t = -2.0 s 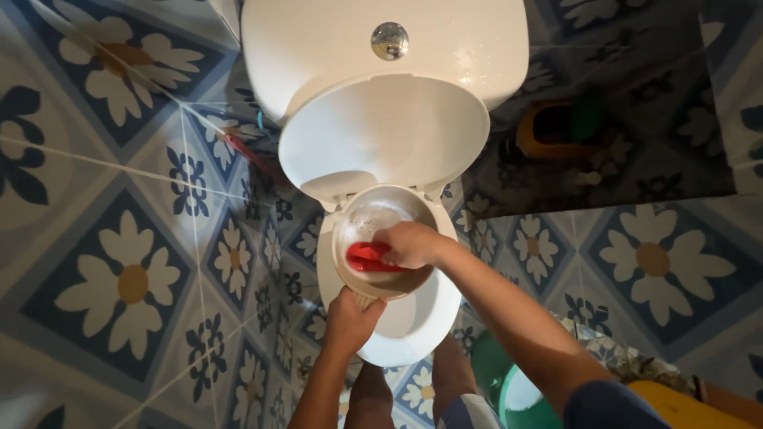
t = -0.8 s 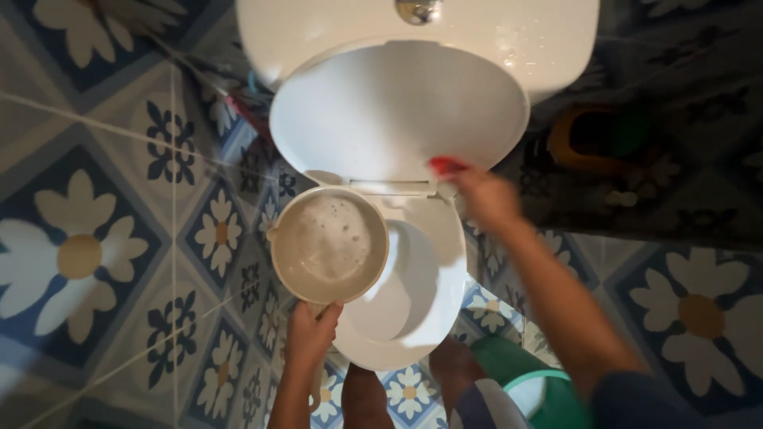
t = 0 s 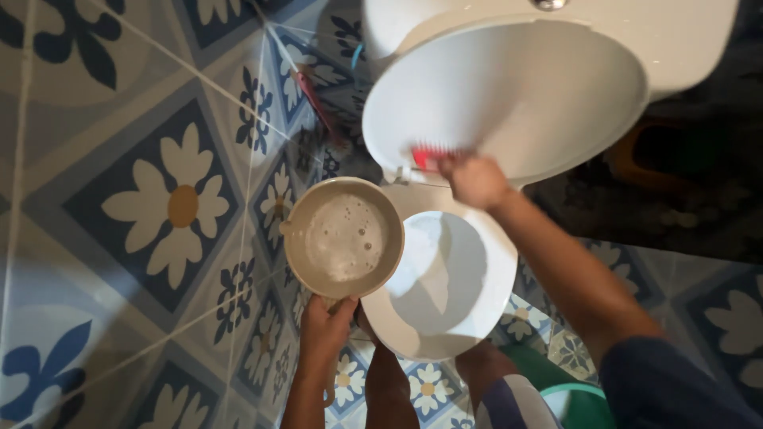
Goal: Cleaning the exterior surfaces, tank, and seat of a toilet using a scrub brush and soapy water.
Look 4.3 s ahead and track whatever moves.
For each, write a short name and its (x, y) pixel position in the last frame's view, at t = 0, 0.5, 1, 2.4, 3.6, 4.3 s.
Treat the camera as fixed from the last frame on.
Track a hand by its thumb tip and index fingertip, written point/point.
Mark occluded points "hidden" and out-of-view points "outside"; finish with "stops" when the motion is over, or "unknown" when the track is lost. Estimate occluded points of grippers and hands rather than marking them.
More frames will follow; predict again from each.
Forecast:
beige plastic water dipper: (345, 238) (341, 238) (345, 239) (366, 233) (424, 225) (352, 241)
red scrub brush: (434, 158) (503, 191) (428, 188) (419, 180) (611, 85) (602, 89)
left hand: (354, 294)/(349, 290) (350, 292)/(345, 289) (353, 290)/(349, 279) (373, 288)/(363, 278) (428, 285)/(416, 280) (363, 299)/(358, 301)
right hand: (456, 176)/(450, 168) (518, 205)/(520, 200) (442, 195)/(438, 195) (428, 193)/(427, 189) (605, 120)/(619, 119) (574, 113)/(586, 112)

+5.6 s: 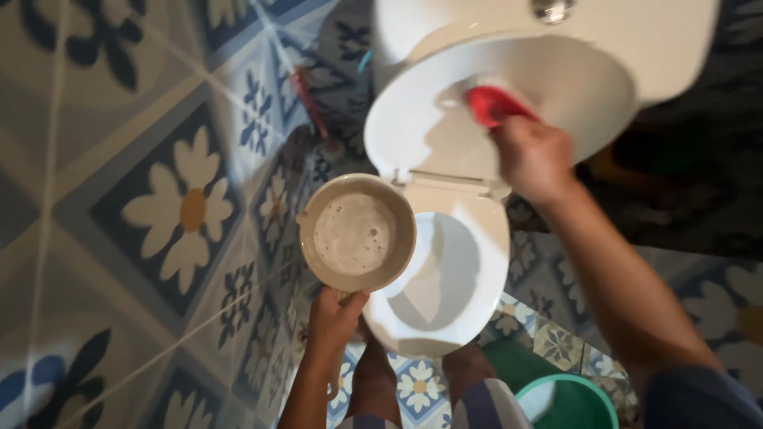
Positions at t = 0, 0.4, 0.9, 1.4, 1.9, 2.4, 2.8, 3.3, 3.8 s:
beige plastic water dipper: (358, 234) (392, 233) (412, 253) (432, 281) (428, 279) (423, 256) (384, 253) (365, 260) (359, 277)
red scrub brush: (497, 107) (546, 179) (472, 241) (430, 256) (465, 277) (524, 252) (529, 239) (511, 232) (425, 223)
left hand: (367, 291)/(359, 286) (394, 289)/(389, 278) (409, 307)/(394, 295) (423, 327)/(401, 314) (421, 329)/(403, 315) (411, 310)/(397, 295) (385, 308)/(375, 300) (368, 315)/(357, 307) (362, 333)/(350, 321)
right hand: (496, 134)/(509, 144) (548, 198)/(544, 199) (482, 250)/(482, 231) (438, 277)/(441, 269) (472, 288)/(468, 279) (533, 260)/(532, 257) (518, 244)/(521, 245) (508, 229)/(508, 229) (429, 237)/(433, 231)

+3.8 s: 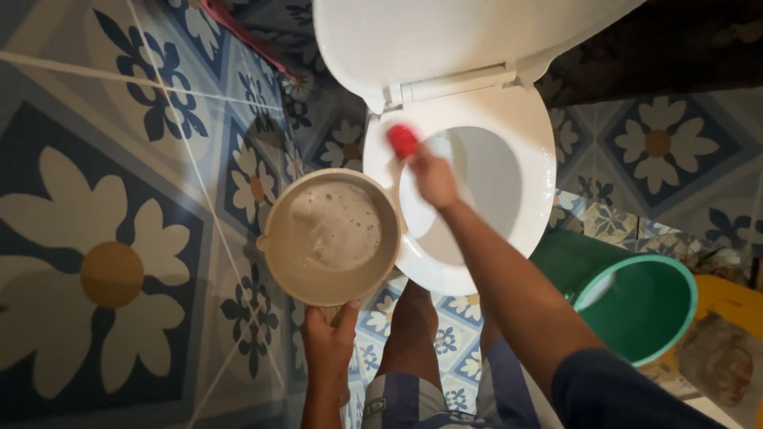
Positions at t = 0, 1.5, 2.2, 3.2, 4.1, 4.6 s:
beige plastic water dipper: (333, 237) (308, 253) (311, 247) (311, 247) (324, 221) (332, 219)
red scrub brush: (403, 142) (355, 149) (389, 220) (387, 249) (388, 164) (466, 123)
left hand: (353, 299)/(339, 287) (345, 313)/(341, 319) (336, 311)/(333, 316) (337, 308)/(334, 313) (348, 288)/(343, 295) (357, 285)/(353, 290)
right hand: (412, 158)/(416, 148) (370, 164)/(362, 151) (381, 244)/(373, 234) (383, 247)/(378, 233) (396, 178)/(382, 173) (484, 135)/(464, 123)

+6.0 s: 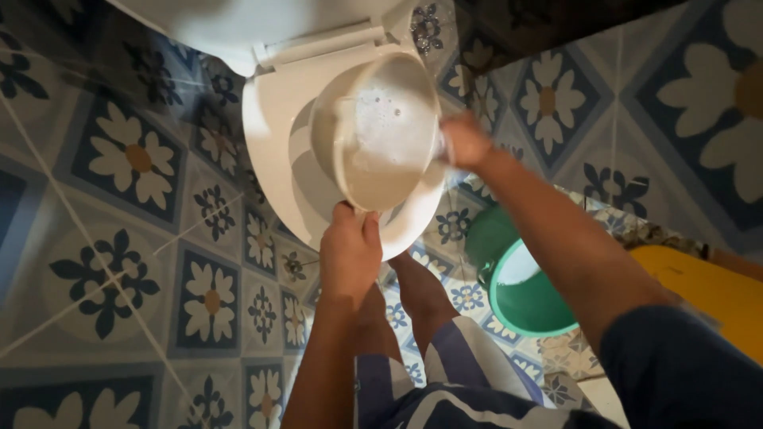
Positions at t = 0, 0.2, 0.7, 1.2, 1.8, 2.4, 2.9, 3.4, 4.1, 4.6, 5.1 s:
beige plastic water dipper: (376, 133) (371, 151) (320, 194) (304, 202) (279, 198) (267, 207) (247, 224) (252, 229) (213, 226) (229, 244) (220, 247)
red scrub brush: (444, 143) (439, 167) (430, 183) (434, 179) (355, 189) (336, 154) (326, 189) (334, 225) (293, 119) (300, 143) (294, 175)
left hand: (374, 215)/(358, 213) (369, 224)/(358, 217) (331, 262)/(324, 261) (316, 268)/(309, 267) (297, 266)/(291, 269) (286, 273)/(278, 272) (278, 282)/(276, 283) (282, 287)/(268, 291) (264, 278)/(269, 285) (275, 292)/(280, 301) (266, 295)/(270, 306)
right hand: (430, 151)/(430, 139) (436, 176)/(426, 166) (440, 185)/(426, 176) (443, 194)/(449, 186) (345, 201)/(345, 182) (352, 169)/(337, 155) (334, 191)/(322, 184) (346, 224)/(332, 220) (314, 131)/(313, 129) (321, 148)/(317, 143) (310, 175)/(306, 173)

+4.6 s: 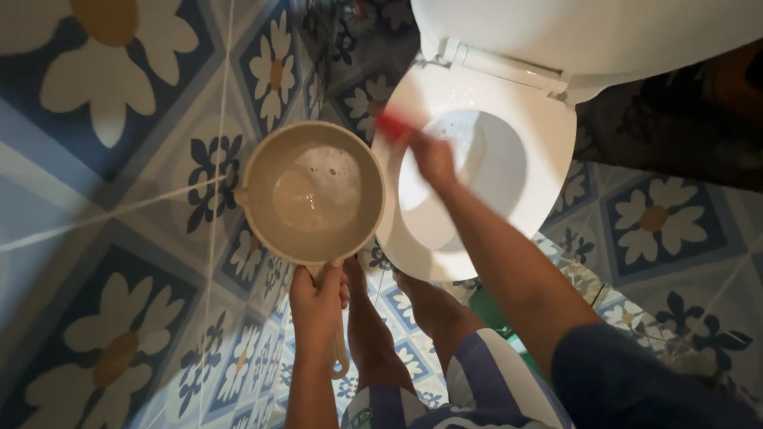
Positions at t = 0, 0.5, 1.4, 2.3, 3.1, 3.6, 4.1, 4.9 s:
beige plastic water dipper: (314, 193) (305, 191) (338, 182) (411, 189) (427, 202) (495, 220) (464, 180) (440, 154)
red scrub brush: (395, 127) (376, 154) (384, 129) (488, 222) (511, 207) (490, 220) (466, 234) (496, 158)
left hand: (338, 258)/(334, 268) (329, 257)/(324, 269) (348, 251)/(341, 260) (392, 253)/(380, 251) (402, 258)/(388, 245) (455, 266)/(444, 253) (444, 241)/(435, 238) (427, 220)/(421, 223)
right hand: (413, 141)/(409, 135) (391, 161)/(386, 157) (393, 148)/(395, 130) (484, 239)/(483, 233) (507, 222)/(512, 212) (483, 233)/(487, 222) (474, 238)/(470, 225) (506, 157)/(497, 147)

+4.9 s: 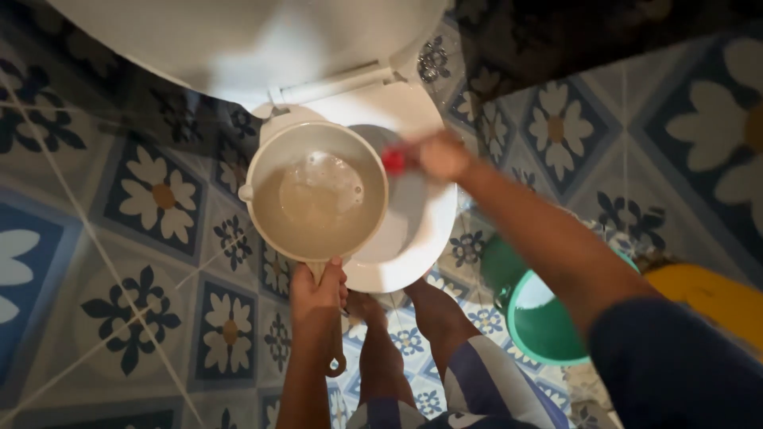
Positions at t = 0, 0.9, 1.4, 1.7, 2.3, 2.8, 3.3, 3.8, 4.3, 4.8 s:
beige plastic water dipper: (317, 193) (316, 195) (291, 236) (261, 264) (186, 303) (14, 345) outside outside hidden hidden
red scrub brush: (397, 160) (412, 183) (423, 178) (402, 219) (392, 171) hidden outside hidden outside outside
white toilet seat: (364, 188) (364, 188) (364, 188) (365, 163) (332, 169) (113, 276) outside outside stops
left hand: (337, 257)/(336, 260) (335, 259)/(334, 264) (311, 297)/(310, 303) (283, 325)/(281, 326) (233, 373)/(236, 371) (143, 413)/(172, 410) outside/(48, 277) outside unknown
right hand: (404, 154)/(393, 149) (421, 185)/(410, 175) (405, 207)/(405, 206) (405, 212)/(405, 214) (390, 166)/(379, 170) unknown

